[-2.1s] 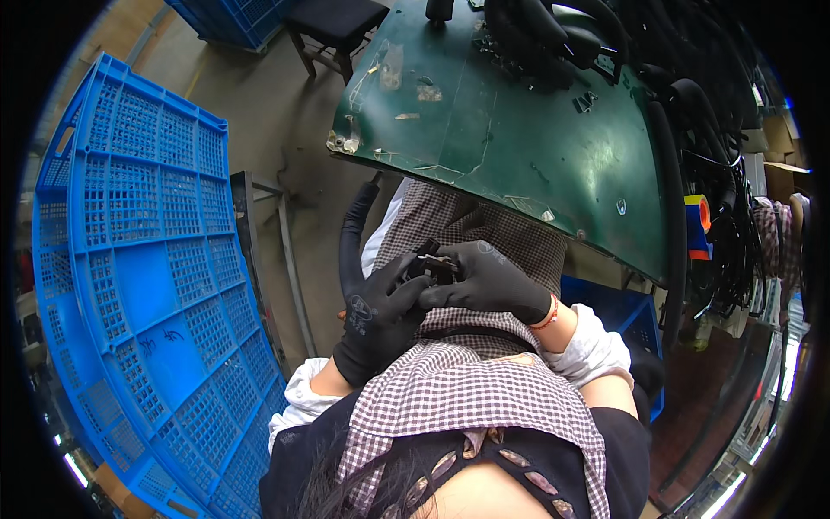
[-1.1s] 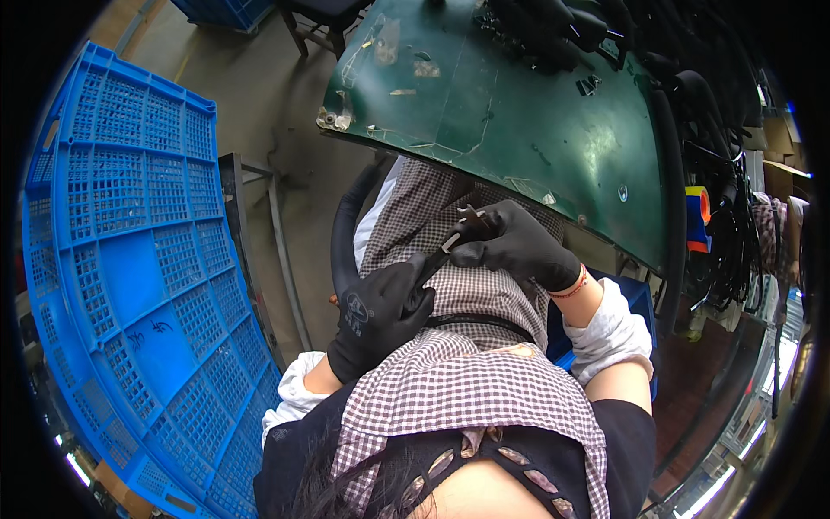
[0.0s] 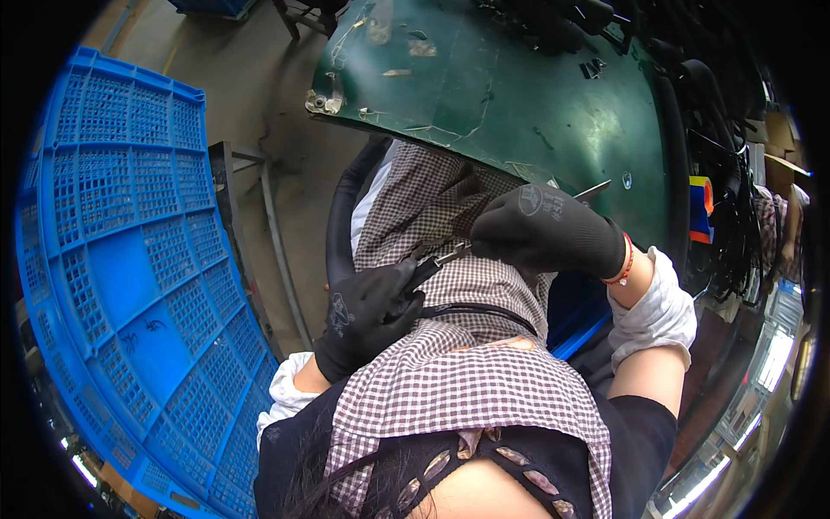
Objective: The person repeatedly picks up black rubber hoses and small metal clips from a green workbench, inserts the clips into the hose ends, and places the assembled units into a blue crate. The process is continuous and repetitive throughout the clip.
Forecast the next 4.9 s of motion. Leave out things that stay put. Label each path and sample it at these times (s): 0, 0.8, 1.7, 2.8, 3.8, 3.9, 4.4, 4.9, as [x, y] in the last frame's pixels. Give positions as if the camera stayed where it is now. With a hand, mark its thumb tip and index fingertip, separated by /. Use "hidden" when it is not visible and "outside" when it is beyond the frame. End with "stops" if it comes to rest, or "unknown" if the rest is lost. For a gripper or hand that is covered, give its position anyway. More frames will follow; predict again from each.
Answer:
black foam-covered curved hose: [338, 234] [335, 237] [342, 239] [341, 247] [325, 246] [321, 241] [313, 241] [278, 235]
long flat metal tool: [525, 221] [470, 184] [497, 209] [479, 232] [470, 276] [476, 288] [507, 183] [505, 257]
left hand: [416, 304]/[410, 265] [429, 304]/[391, 226] [406, 355]/[408, 296] [386, 358]/[400, 309] [386, 318]/[387, 286] [386, 314]/[387, 284] [377, 293]/[363, 252] [371, 286]/[356, 250]
right hand: [490, 251]/[483, 245] [477, 218]/[462, 184] [579, 145]/[530, 158] [553, 157]/[508, 197] [460, 299]/[436, 288] [457, 309]/[431, 296] [567, 165]/[523, 161] [494, 246]/[470, 244]

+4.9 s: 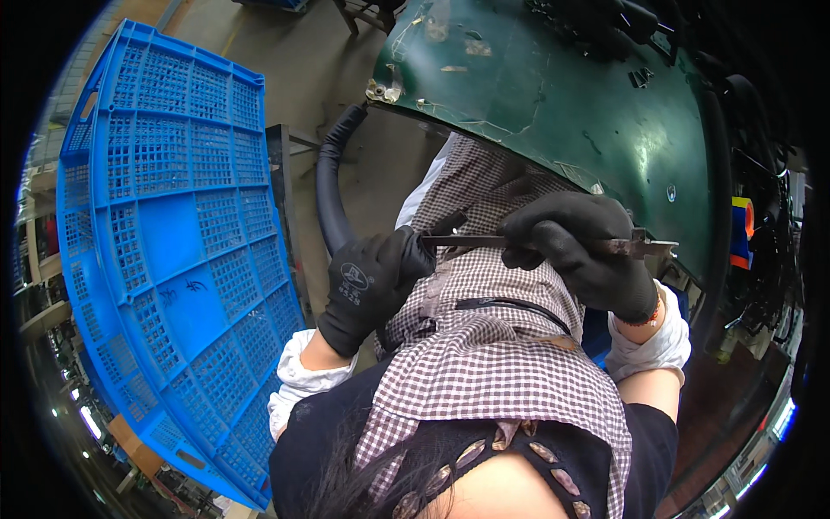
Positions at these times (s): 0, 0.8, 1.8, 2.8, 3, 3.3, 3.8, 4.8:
black foam-covered curved hose: [331, 210] [357, 207] [269, 5] [471, 500] [475, 457] hidden hidden hidden
long flat metal tool: [545, 244] [505, 266] [616, 241] hidden hidden hidden [680, 166] [664, 117]
left hand: [415, 270]/[405, 232] [420, 259]/[412, 233] [206, 238]/[160, 210] [681, 276]/[680, 288] [661, 247]/[655, 248] [611, 205]/[617, 193] outside [284, 109]/[287, 84]
right hand: [535, 232]/[513, 229] [498, 248]/[477, 255] [550, 245]/[586, 203] [506, 513]/[495, 518] [498, 474]/[498, 478] [600, 477]/[601, 478] [673, 156]/[672, 150] [659, 123]/[667, 131]

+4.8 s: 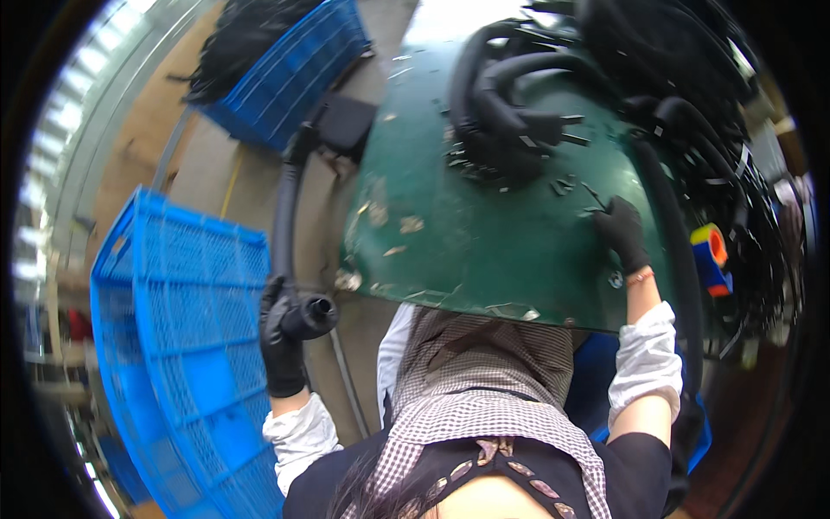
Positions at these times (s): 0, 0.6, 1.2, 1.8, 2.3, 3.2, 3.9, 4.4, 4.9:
black foam-covered curved hose: [285, 214] [408, 395] [399, 425] [365, 409] [361, 384] [359, 388] [358, 390] [362, 390] [364, 385]
long flat metal tool: [599, 201] [574, 254] [526, 336] [445, 369] [414, 380] [441, 384] [455, 359] [438, 380] [437, 388]
small metal spring clip: hidden hidden [494, 355] [410, 377] [413, 383] [418, 395] [431, 383] [429, 397] hidden
left hand: [280, 303]/[279, 280] [427, 400]/[406, 373] [422, 421]/[399, 371] [392, 414]/[368, 377] [438, 416]/[398, 358] [426, 399]/[416, 386] [430, 411]/[410, 383] [430, 417]/[419, 397] [433, 421]/[422, 405]
right hand: [595, 210]/[606, 212] [610, 200]/[603, 193] [508, 359]/[496, 349] [436, 380]/[420, 371] [404, 396]/[418, 391] [429, 395]/[425, 386] [437, 394]/[438, 388] [434, 406]/[440, 398] [433, 415]/[448, 409]

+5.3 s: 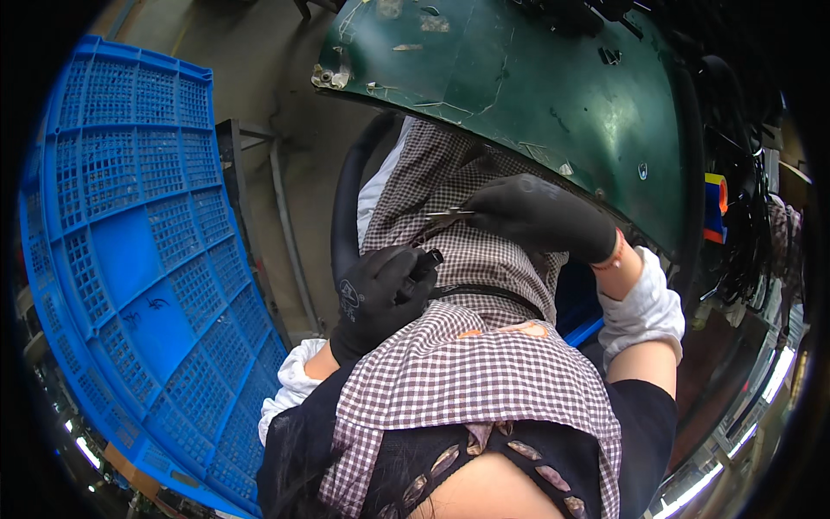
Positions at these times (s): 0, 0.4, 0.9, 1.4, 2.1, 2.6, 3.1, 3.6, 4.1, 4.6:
black foam-covered curved hose: [344, 217] [345, 219] [310, 233] [308, 319] [361, 170] [354, 178] [342, 196] [338, 204] [340, 204] [345, 200]
long flat metal tool: [467, 214] [530, 223] [513, 151] [480, 158] [614, 52] [618, 63] [576, 83] [431, 233] [426, 232] [465, 192]
small metal spring clip: hidden hidden hidden hidden hidden [600, 57] [535, 115] [413, 233] [406, 228] [445, 212]
left hand: [430, 278]/[418, 253] [432, 285]/[423, 258] [285, 295]/[270, 271] [115, 320]/[121, 298] [383, 228]/[365, 177] [371, 220]/[387, 189] [380, 227]/[396, 189] [406, 257]/[408, 228] [412, 261]/[411, 235] [429, 269]/[410, 214]
right hand: [473, 229]/[473, 214] [507, 254]/[505, 248] [512, 188]/[513, 167] [460, 180]/[448, 169] [606, 64]/[609, 63] [596, 70]/[599, 71] [542, 112]/[564, 85] [408, 255]/[407, 201] [413, 263]/[421, 250] [446, 239]/[455, 215]

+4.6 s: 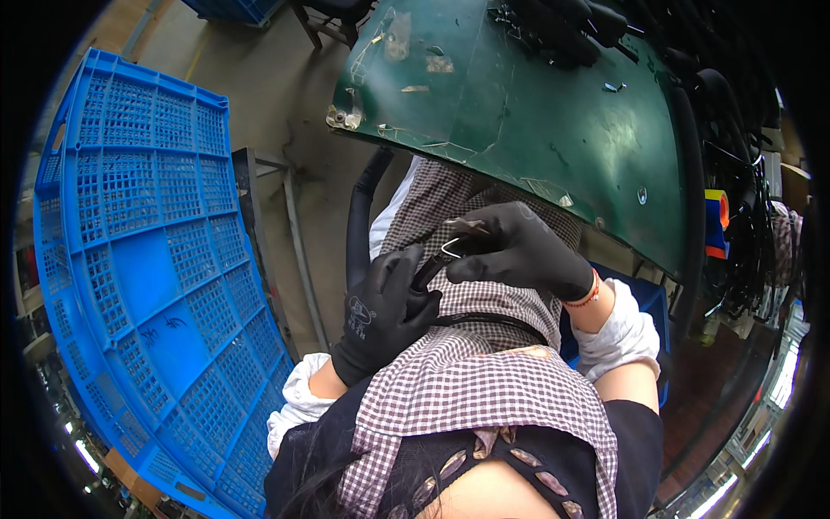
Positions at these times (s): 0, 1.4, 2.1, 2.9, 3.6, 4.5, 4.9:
black foam-covered curved hose: [358, 236] [362, 234] [206, 118] [635, 479] [692, 384] hidden hidden
long flat metal tool: [468, 228] [540, 237] [607, 195] hidden hidden [623, 112] [652, 165]
left hand: [437, 300]/[418, 250] [441, 305]/[439, 276] [195, 318]/[170, 289] [618, 193]/[629, 186] [552, 55]/[558, 38] outside unknown
right hand: [451, 273]/[460, 250] [496, 277]/[494, 272] [519, 249]/[511, 213] [664, 469]/[664, 472] [696, 370]/[698, 371] [626, 123]/[631, 118] [651, 173]/[657, 162]

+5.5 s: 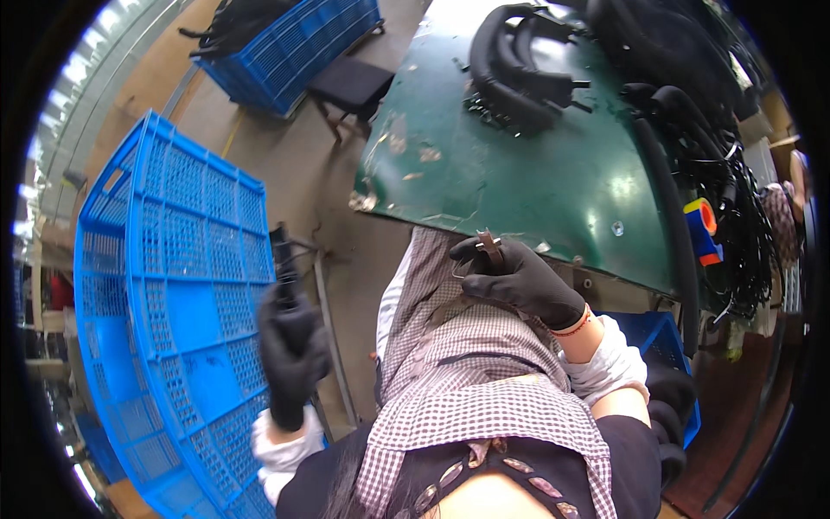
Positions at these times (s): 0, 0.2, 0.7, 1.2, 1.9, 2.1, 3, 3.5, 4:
black foam-covered curved hose: [287, 283] [377, 285] [375, 296] [378, 298] [384, 305] [384, 305] [383, 307] [322, 358] [359, 311]
long flat metal tool: [492, 248] [449, 284] [432, 292] [447, 309] [454, 311] [449, 309] [521, 284] [442, 239] [418, 255]
small metal spring clip: [459, 272] [426, 307] [433, 311] [439, 315] hidden hidden hidden hidden hidden
left hand: [312, 328]/[264, 284] [401, 325]/[386, 295] [434, 330]/[433, 310] [435, 334]/[431, 305] [450, 361]/[441, 326] [449, 364]/[441, 329] [450, 365]/[446, 331] [216, 436]/[183, 382] [416, 327]/[391, 277]
right hand: [466, 282]/[454, 261] [432, 323]/[420, 305] [421, 335]/[423, 308] [435, 339]/[445, 319] [455, 342]/[456, 331] [450, 341]/[450, 334] [501, 310]/[493, 305] [440, 272]/[432, 230] [425, 288]/[435, 275]

